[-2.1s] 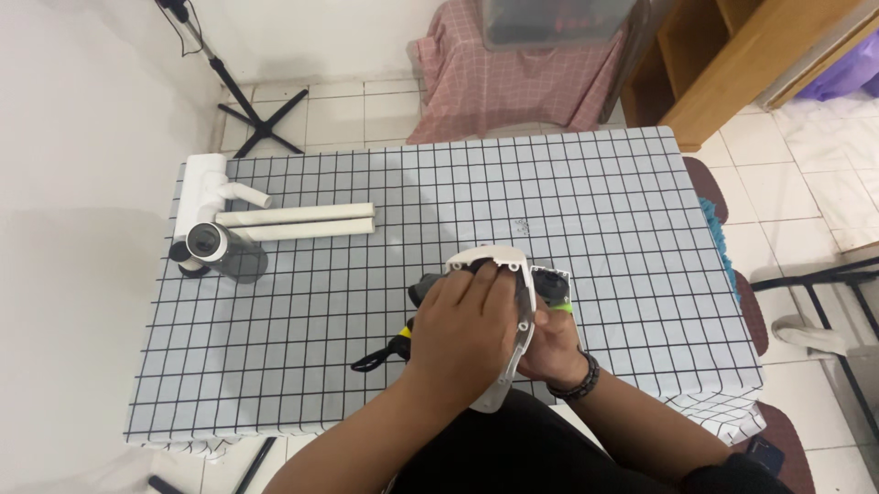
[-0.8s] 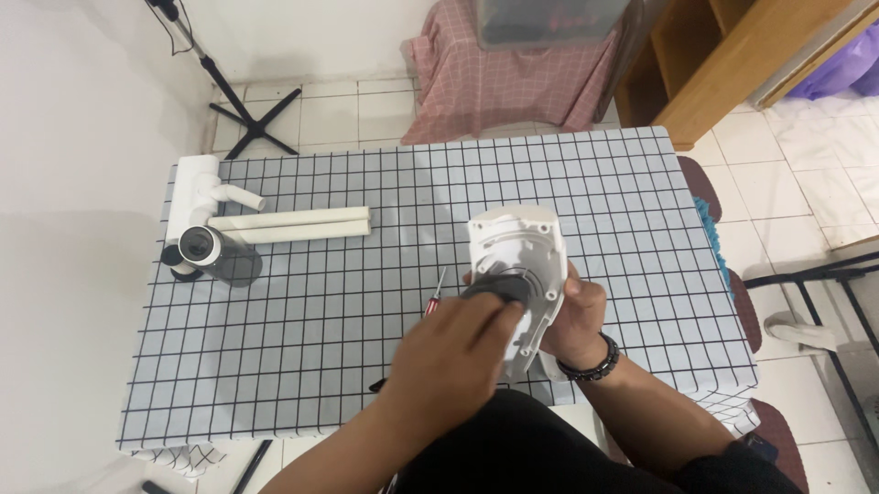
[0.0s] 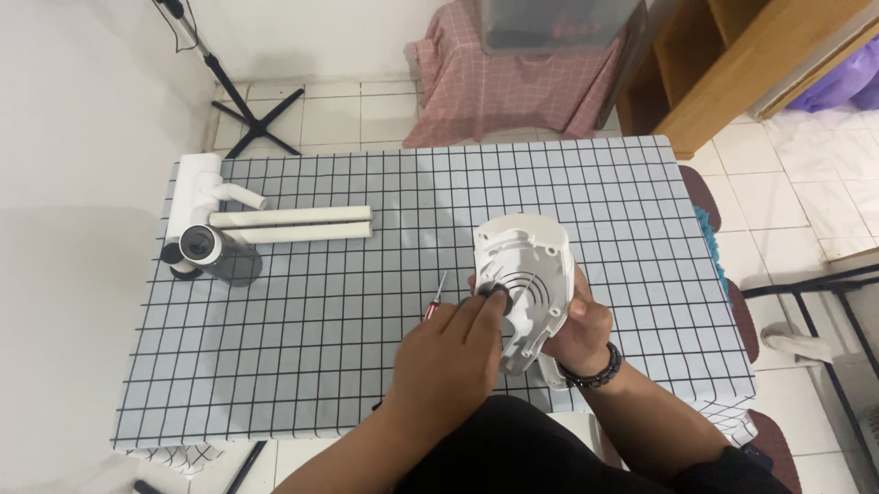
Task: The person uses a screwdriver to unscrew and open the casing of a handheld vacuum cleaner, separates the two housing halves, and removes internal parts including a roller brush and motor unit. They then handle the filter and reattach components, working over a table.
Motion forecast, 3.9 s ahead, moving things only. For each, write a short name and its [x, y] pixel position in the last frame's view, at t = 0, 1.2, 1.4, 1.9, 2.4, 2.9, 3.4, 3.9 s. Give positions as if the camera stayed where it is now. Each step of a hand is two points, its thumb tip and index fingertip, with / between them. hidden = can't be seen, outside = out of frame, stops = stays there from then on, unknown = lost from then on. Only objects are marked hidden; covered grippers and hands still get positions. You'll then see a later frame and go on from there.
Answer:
empty white vacuum housing half: [525, 284] [514, 260] [513, 258] [532, 253] [530, 257] [539, 244] [556, 249] [558, 262]
grey and yellow cleaning cloth: [492, 299] [508, 296] [503, 305] [489, 313] [503, 341] [503, 410] [462, 373] [489, 337]
left hand: [494, 333]/[498, 298] [516, 344]/[525, 305] [513, 360]/[523, 320] [488, 359]/[498, 331] [485, 377]/[505, 359] [498, 387]/[510, 351] [458, 331]/[451, 304] [490, 312]/[479, 309]
right hand: [580, 301]/[516, 237] [574, 260]/[503, 223] [571, 246]/[496, 223] [594, 219]/[508, 202] [589, 223]/[513, 203] [605, 215]/[523, 189] [628, 219]/[539, 186] [627, 264]/[541, 203]

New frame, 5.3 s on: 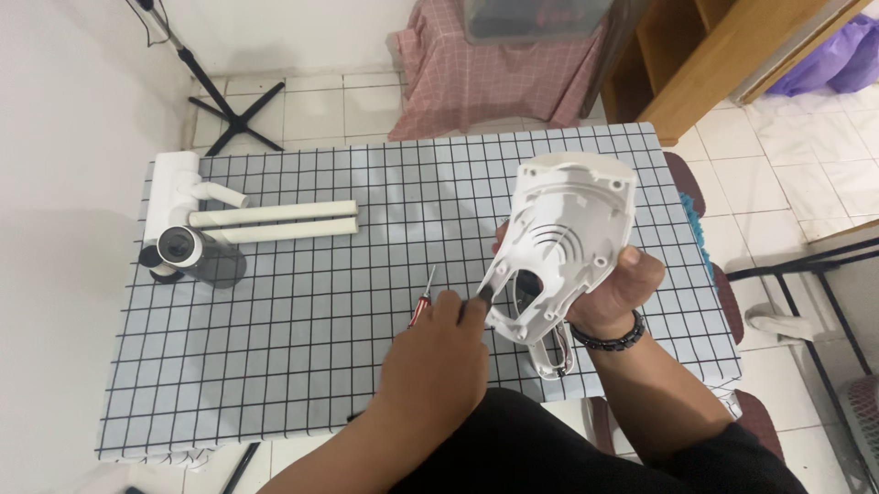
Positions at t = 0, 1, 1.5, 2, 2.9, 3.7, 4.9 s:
empty white vacuum housing half: [560, 240] [558, 223] [526, 246] [488, 266] [466, 298] [484, 265] [490, 268]
grey and yellow cleaning cloth: [481, 302] [470, 301] [461, 319] [467, 351] [442, 362] [445, 282] [419, 318]
left hand: [475, 340]/[474, 309] [474, 345]/[480, 314] [446, 303]/[443, 258] [461, 311]/[481, 288] [441, 288]/[452, 265] [479, 324]/[488, 298] [407, 282]/[403, 270]
right hand: [634, 251]/[541, 187] [632, 207]/[546, 167] [588, 200]/[506, 188] [527, 238]/[471, 242] [486, 310]/[466, 239] [487, 326]/[473, 271] [467, 314]/[494, 271]

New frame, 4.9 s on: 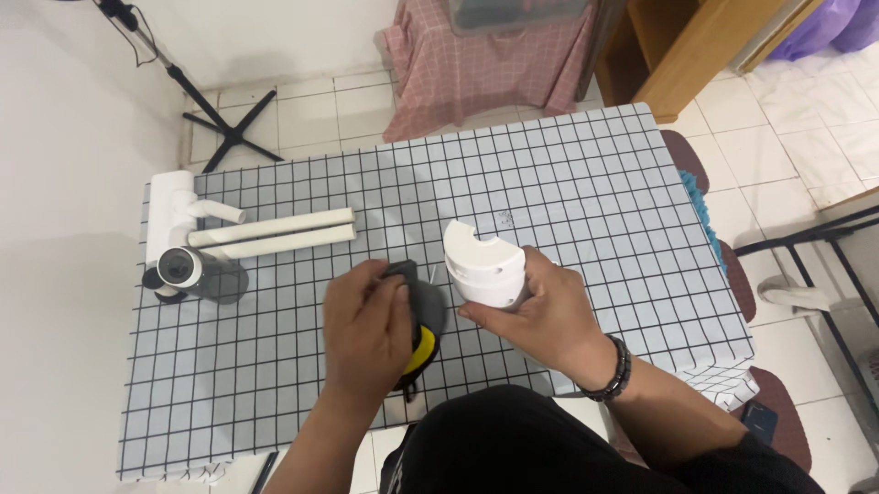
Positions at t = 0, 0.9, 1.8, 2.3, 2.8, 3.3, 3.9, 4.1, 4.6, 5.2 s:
empty white vacuum housing half: [486, 268] [488, 290] [500, 249] [485, 261] [510, 243] [513, 223] [458, 303] [448, 306] [402, 302] [299, 341]
grey and yellow cleaning cloth: [418, 324] [416, 327] [464, 412] [461, 270] [461, 300] [424, 274] [415, 243] [400, 242] [344, 287] [329, 417]
left hand: [404, 288]/[399, 277] [372, 272]/[383, 261] [470, 382]/[476, 378] [481, 317]/[484, 296] [475, 338]/[484, 325] [421, 306]/[426, 293] [411, 278]/[421, 260] [395, 285]/[399, 258] [357, 313]/[350, 287] [261, 390]/[304, 390]
right hand: [466, 315]/[491, 270] [501, 241]/[480, 229] [564, 188]/[507, 180] [541, 200]/[485, 198] [589, 196]/[533, 167] [637, 225]/[548, 178] [456, 316]/[460, 275] [453, 291]/[458, 271] [419, 286]/[425, 278] [350, 353]/[337, 343]

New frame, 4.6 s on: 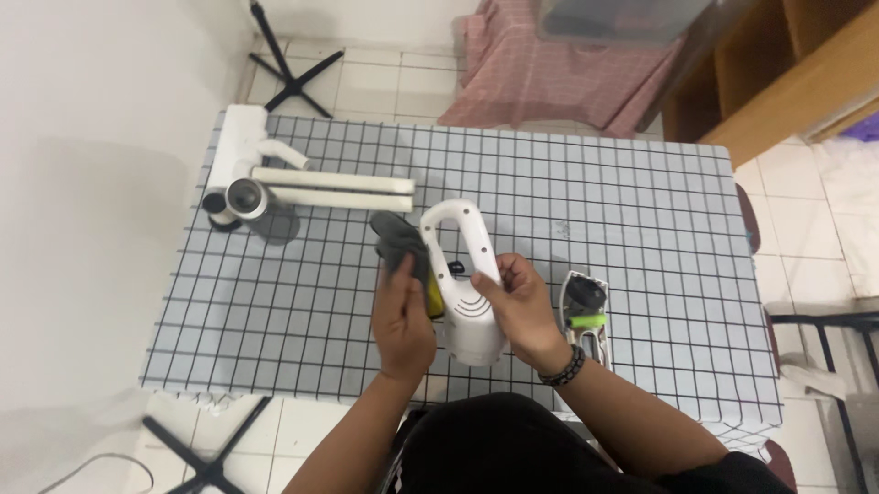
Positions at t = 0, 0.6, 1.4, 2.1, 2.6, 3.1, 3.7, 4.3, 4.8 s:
empty white vacuum housing half: [464, 285] [351, 299] [271, 304] [245, 293] [243, 276] stops
grey and yellow cleaning cloth: [407, 257] [361, 379] [367, 383] [338, 355] [327, 345] [374, 363] [489, 394] [509, 361] [545, 268]
white vacuum housing half with wiring: [585, 324] [585, 324] [585, 324] [585, 324] [585, 324] [585, 324] [585, 324] [585, 324] [578, 357]
left hand: [414, 285]/[412, 258] [296, 337]/[335, 347] [312, 356]/[337, 352] [286, 315]/[297, 321] [280, 306]/[287, 312] [367, 353]/[358, 307] [504, 359]/[500, 348] [507, 328]/[505, 311] [560, 292]/[556, 275]
right hand: [475, 274]/[481, 268] [388, 323]/[379, 310] [304, 315]/[305, 306] [279, 279]/[278, 262] [300, 305]/[291, 252] [378, 313]/[364, 323] [508, 364]/[501, 355] [587, 340]/[608, 317] [558, 330]/[573, 297]

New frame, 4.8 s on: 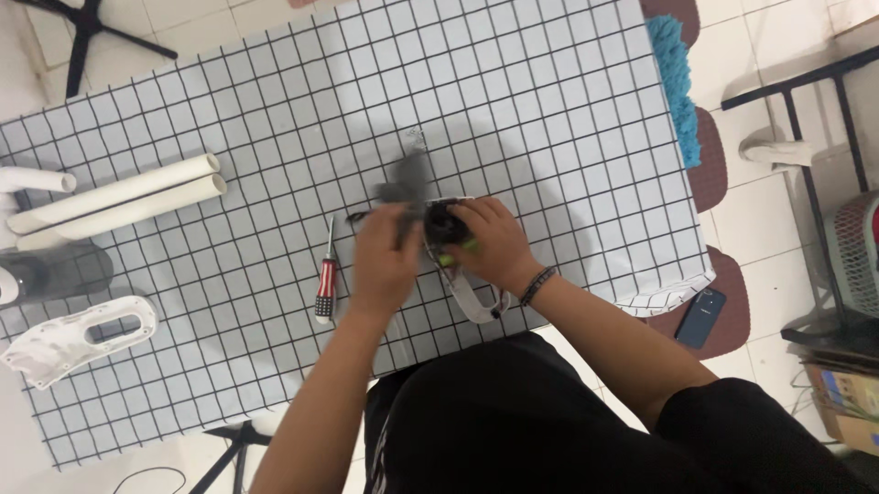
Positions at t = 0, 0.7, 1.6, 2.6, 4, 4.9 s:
grey and yellow cleaning cloth: [405, 192] [438, 182] [379, 239] [375, 259] [444, 242] [381, 261]
black motor unit with green battery: [445, 226] [457, 228] [456, 224] [463, 219] [470, 220] [474, 223]
white vacuum housing half with wiring: [470, 281] [469, 281] [472, 272] [459, 272] [449, 281] [449, 281]
left hand: [420, 224]/[409, 206] [433, 211]/[429, 203] [421, 252]/[409, 231] [436, 245]/[435, 237] [472, 260]/[458, 230] [454, 265]/[458, 253]
right hand: [452, 249]/[455, 209] [460, 254]/[473, 205] [465, 247]/[465, 207] [465, 235]/[476, 204] [488, 239]/[486, 208] [480, 238]/[487, 221]

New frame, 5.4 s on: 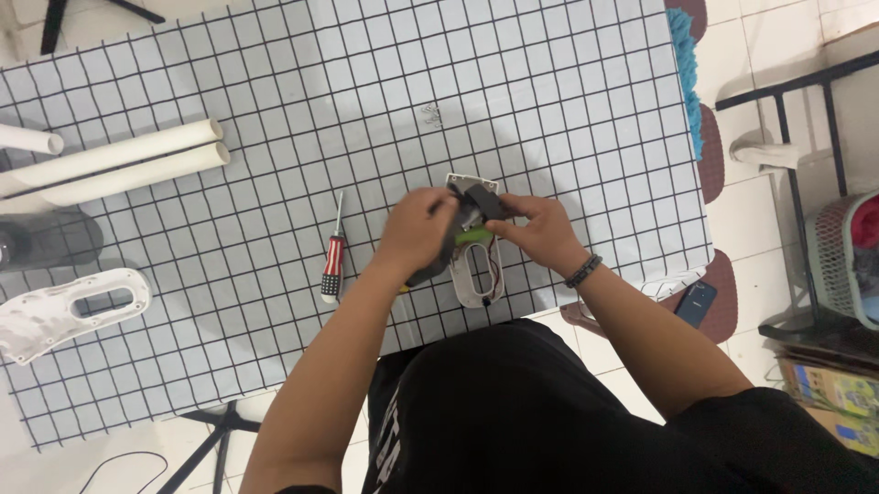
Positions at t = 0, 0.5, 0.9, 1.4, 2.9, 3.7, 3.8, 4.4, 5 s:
grey and yellow cleaning cloth: [434, 255] [411, 245] [464, 211] [454, 199] [411, 216] [442, 230] [415, 246] [393, 232] [375, 258]
black motor unit with green battery: [479, 207] [470, 219] [477, 217] [469, 221] [483, 230] [461, 239] [455, 236] [458, 222] [468, 231]
left hand: [451, 201]/[452, 200] [415, 190]/[417, 191] [467, 207]/[471, 191] [456, 197]/[448, 173] [483, 233]/[485, 208] [439, 222]/[435, 222] [421, 219]/[415, 226] [463, 263]/[471, 252] [458, 238]/[454, 228]
right hand: [490, 228]/[495, 200] [483, 249]/[483, 213] [485, 245]/[482, 217] [482, 240]/[479, 226] [459, 254]/[490, 201] [456, 265]/[472, 213] [455, 262]/[472, 211] [453, 242]/[461, 200] [463, 256]/[472, 209]

